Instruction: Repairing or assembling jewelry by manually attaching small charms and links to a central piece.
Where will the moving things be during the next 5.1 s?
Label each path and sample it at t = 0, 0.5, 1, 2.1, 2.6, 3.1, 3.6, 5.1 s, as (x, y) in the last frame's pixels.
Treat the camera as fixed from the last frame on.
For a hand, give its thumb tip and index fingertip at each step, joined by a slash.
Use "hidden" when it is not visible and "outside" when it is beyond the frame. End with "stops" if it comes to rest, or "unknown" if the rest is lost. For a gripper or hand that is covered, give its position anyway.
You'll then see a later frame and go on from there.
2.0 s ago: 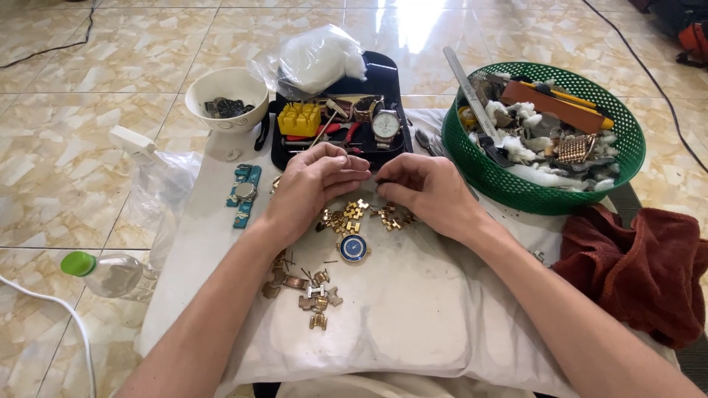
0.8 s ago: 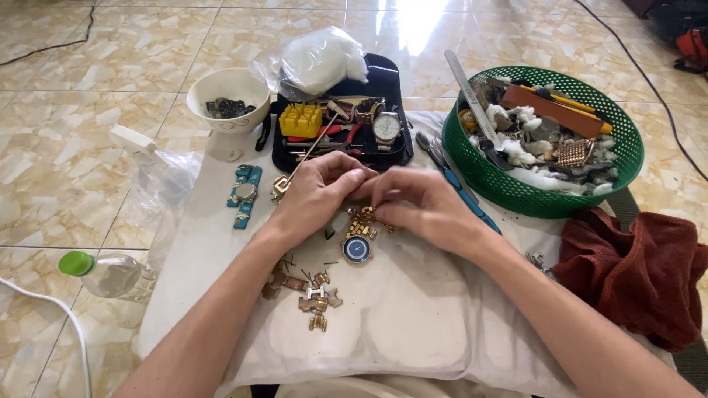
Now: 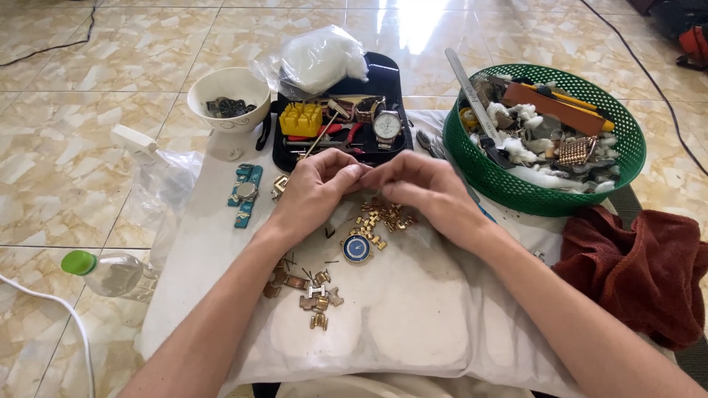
left hand: (354, 170)/(361, 171) (360, 169)/(371, 174) (369, 179)/(378, 182) (368, 178)/(379, 185) (371, 177)/(379, 186) (370, 178)/(379, 186) stops
right hand: (383, 190)/(376, 187) (387, 181)/(379, 164) (384, 182)/(382, 170) (385, 179)/(381, 168) (385, 177)/(381, 167) stops

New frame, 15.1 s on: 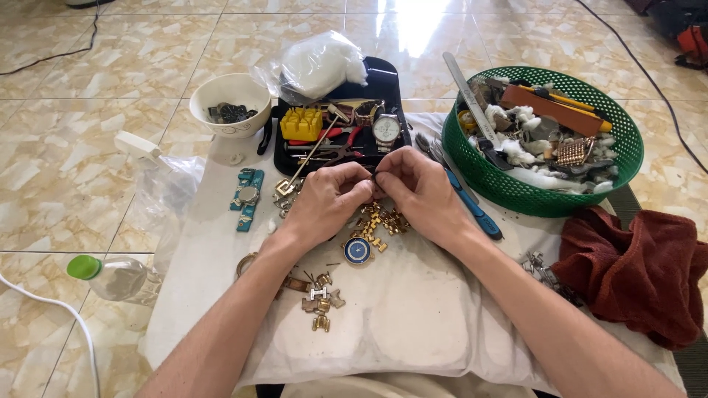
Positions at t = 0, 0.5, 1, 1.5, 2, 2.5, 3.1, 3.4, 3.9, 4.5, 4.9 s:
left hand: (370, 186)/(377, 189) (371, 190)/(378, 189) (371, 185)/(375, 187) (367, 180)/(372, 179) (368, 187)/(376, 180) (352, 170)/(365, 149) (355, 202)/(365, 147) (358, 204)/(369, 145) (370, 184)/(369, 149) (365, 179)/(372, 147) (363, 179)/(370, 151)

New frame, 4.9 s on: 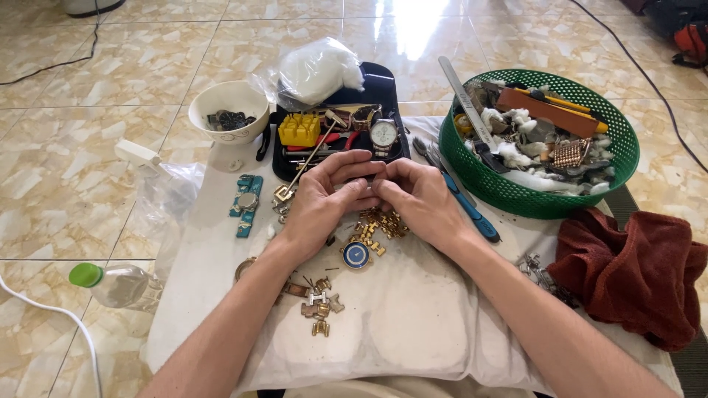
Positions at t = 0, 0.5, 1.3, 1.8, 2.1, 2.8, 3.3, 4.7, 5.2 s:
left hand: (361, 181)/(368, 153) (373, 183)/(372, 174) (373, 186)/(371, 177) (376, 192)/(379, 182) (376, 194)/(378, 188) (368, 187)/(373, 187) stops
right hand: (383, 188)/(374, 184) (379, 185)/(375, 179) (374, 199)/(374, 186) (381, 187)/(381, 179) (381, 191)/(380, 181) (390, 180)/(380, 170) (386, 184)/(382, 169) (384, 187)/(379, 174) (383, 188)/(377, 176)

